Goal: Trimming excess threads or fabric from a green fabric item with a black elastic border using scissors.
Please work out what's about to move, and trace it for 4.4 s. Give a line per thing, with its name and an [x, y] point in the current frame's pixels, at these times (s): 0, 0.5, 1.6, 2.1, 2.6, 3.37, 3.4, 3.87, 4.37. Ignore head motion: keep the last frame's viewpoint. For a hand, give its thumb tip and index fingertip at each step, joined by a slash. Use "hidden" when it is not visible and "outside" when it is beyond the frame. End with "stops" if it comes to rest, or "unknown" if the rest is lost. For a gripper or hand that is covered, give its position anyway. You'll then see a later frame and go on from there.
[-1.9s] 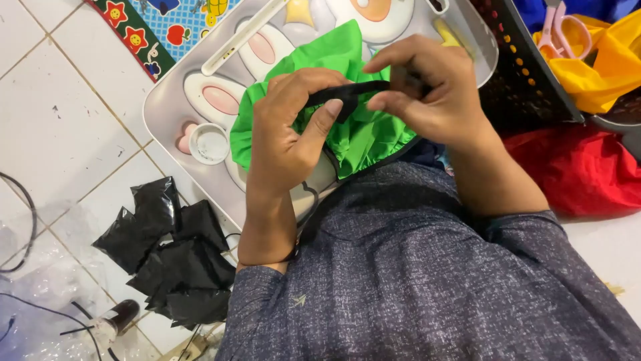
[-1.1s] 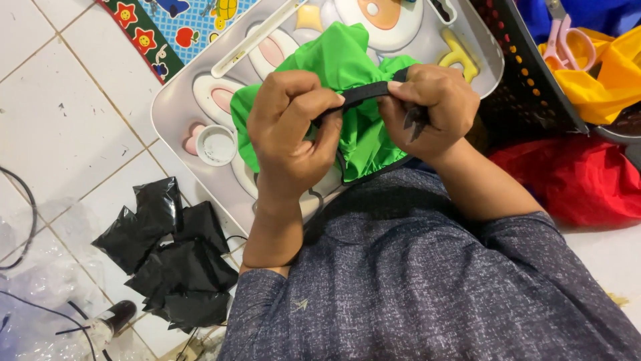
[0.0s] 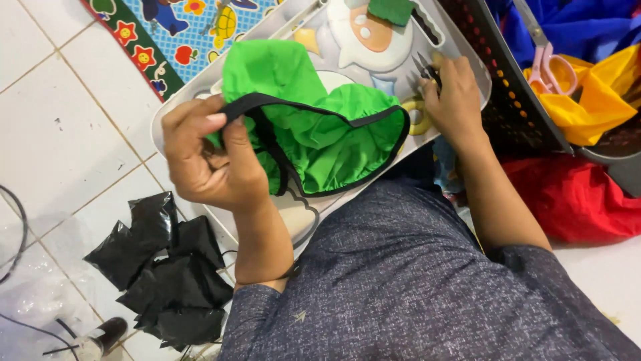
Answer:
green fabric cover with black elastic border: [306, 120] [314, 132] [315, 145] [315, 120] [330, 130] [305, 141] [308, 141] [345, 124] [335, 141]
left hand: [232, 110]/[218, 120] [265, 115]/[252, 148] [285, 112]/[292, 110] [348, 116]/[356, 109] [273, 111]/[292, 113] [291, 126]/[284, 112] [297, 128]/[288, 107] [263, 149]/[246, 147] [260, 147]/[251, 141]
right hand: [426, 82]/[435, 64] [421, 80]/[431, 65] [427, 77]/[437, 68] [352, 139]/[360, 101] [351, 104]/[343, 100] [304, 119]/[314, 112] [307, 117]/[316, 110] [441, 43]/[446, 41] [547, 72]/[553, 72]

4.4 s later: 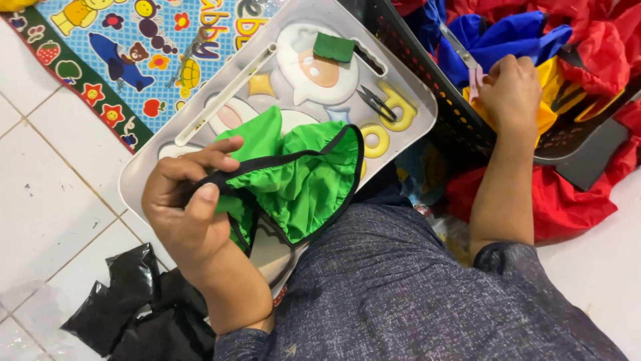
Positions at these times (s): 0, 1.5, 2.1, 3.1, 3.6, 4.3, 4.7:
green fabric cover with black elastic border: [285, 170] [258, 197] [262, 199] [263, 194] [265, 195] [261, 194] [270, 182]
pink-handled scissors: [473, 68] hidden [333, 156] [348, 138] [335, 153] [350, 139] [384, 102]
left hand: [210, 186]/[202, 181] [229, 182]/[233, 170] [238, 176]/[242, 164] [244, 176]/[248, 168] [261, 179]/[257, 168] [264, 177]/[266, 171] [241, 179]/[244, 164]

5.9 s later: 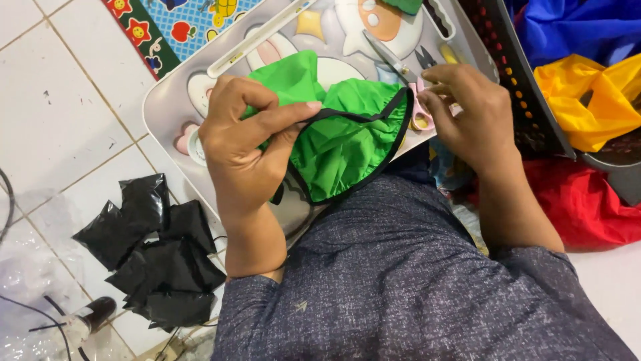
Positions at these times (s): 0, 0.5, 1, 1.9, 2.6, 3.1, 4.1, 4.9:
green fabric cover with black elastic border: [325, 125] [319, 127] [321, 102] [306, 108] [311, 118] [302, 124] [295, 111] [298, 123]
left hand: [302, 107]/[312, 104] [299, 107]/[306, 120] [242, 96]/[227, 102] [282, 110]/[287, 126] [259, 114]/[266, 124] [285, 104]/[297, 97] [233, 108]/[229, 117] [254, 106]/[261, 107]
right hand: [421, 98]/[426, 85] [356, 94]/[360, 107] [375, 47]/[386, 68] [364, 81]/[364, 97] [354, 69]/[353, 70] [308, 107]/[310, 84] [365, 70]/[355, 74] [321, 92]/[320, 93]

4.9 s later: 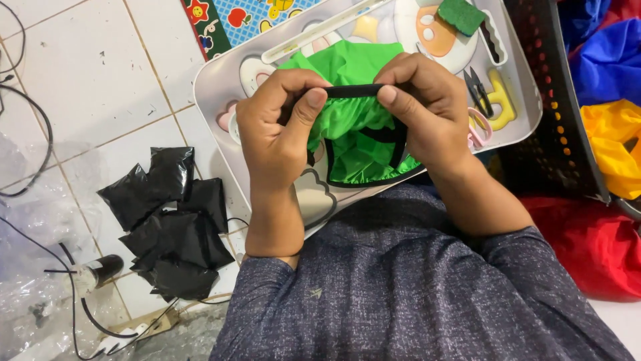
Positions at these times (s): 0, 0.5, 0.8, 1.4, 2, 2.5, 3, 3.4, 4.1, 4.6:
green fabric cover with black elastic border: [356, 112] [336, 124] [337, 99] [361, 83] [358, 91] [356, 92] [348, 96] [333, 85] [348, 105] [361, 109]
left hand: [322, 87]/[326, 91] [291, 102]/[275, 99] [305, 95]/[310, 100] [357, 145]/[364, 154] [302, 120]/[315, 114] [317, 123]/[321, 126] [339, 120]/[345, 125] [291, 127]/[259, 105] [334, 137]/[339, 163] [367, 131]/[355, 134]
right hand: [382, 88]/[380, 89] [318, 32]/[319, 29] [358, 77]/[342, 55] [399, 74]/[403, 66] [417, 74]/[432, 71] [410, 85]/[421, 82] [392, 110]/[384, 126] [422, 48]/[409, 94] [426, 83]/[425, 104] [399, 126]/[390, 127]

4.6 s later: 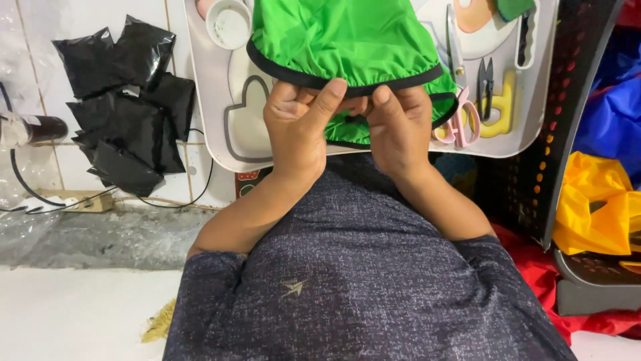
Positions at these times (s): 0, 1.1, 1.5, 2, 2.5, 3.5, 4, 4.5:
green fabric cover with black elastic border: [346, 55] [347, 65] [337, 67] [324, 90] [314, 97] [315, 74] [310, 79] [307, 79]
left hand: [339, 83]/[329, 82] [302, 82]/[303, 78] [324, 102]/[292, 99] [283, 89]/[286, 106] [244, 77]/[253, 84] [269, 100]/[278, 111] [277, 116]/[269, 132] [305, 126]/[312, 139]
right hand: [379, 93]/[371, 92] [363, 115]/[370, 121] [375, 79]/[367, 81] [396, 74]/[397, 70] [381, 117]/[389, 112] [407, 83]/[407, 90] [425, 96]/[436, 109] [371, 106]/[371, 112]

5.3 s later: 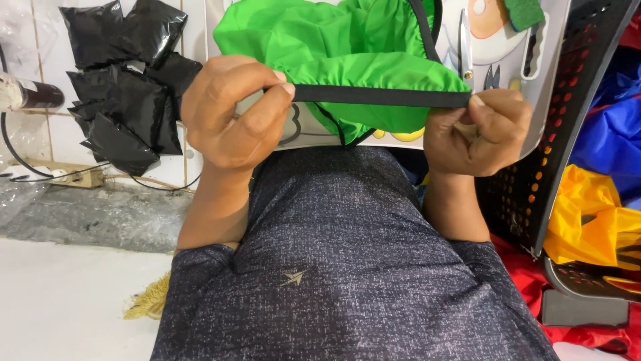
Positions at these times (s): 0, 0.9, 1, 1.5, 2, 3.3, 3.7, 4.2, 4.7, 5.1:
green fabric cover with black elastic border: [340, 60] [347, 68] [349, 67] [350, 64] [369, 63] [372, 66] [379, 70] [366, 87] [351, 83] [341, 90]
left hand: [279, 71]/[290, 88] [297, 60]/[295, 82] [305, 63]/[301, 83] [328, 63]/[327, 59] [322, 60]/[326, 55] [270, 51]/[281, 63] [261, 42]/[264, 51] [284, 69]/[276, 88] [301, 81]/[326, 63] [341, 106]/[336, 76]
right hand: [465, 92]/[472, 112] [445, 59]/[443, 64] [445, 58]/[443, 64] [422, 86]/[423, 76] [474, 76]/[479, 85] [491, 84]/[487, 91] [517, 92]/[517, 100] [500, 70]/[495, 88] [468, 66]/[464, 66] [370, 94]/[392, 64]

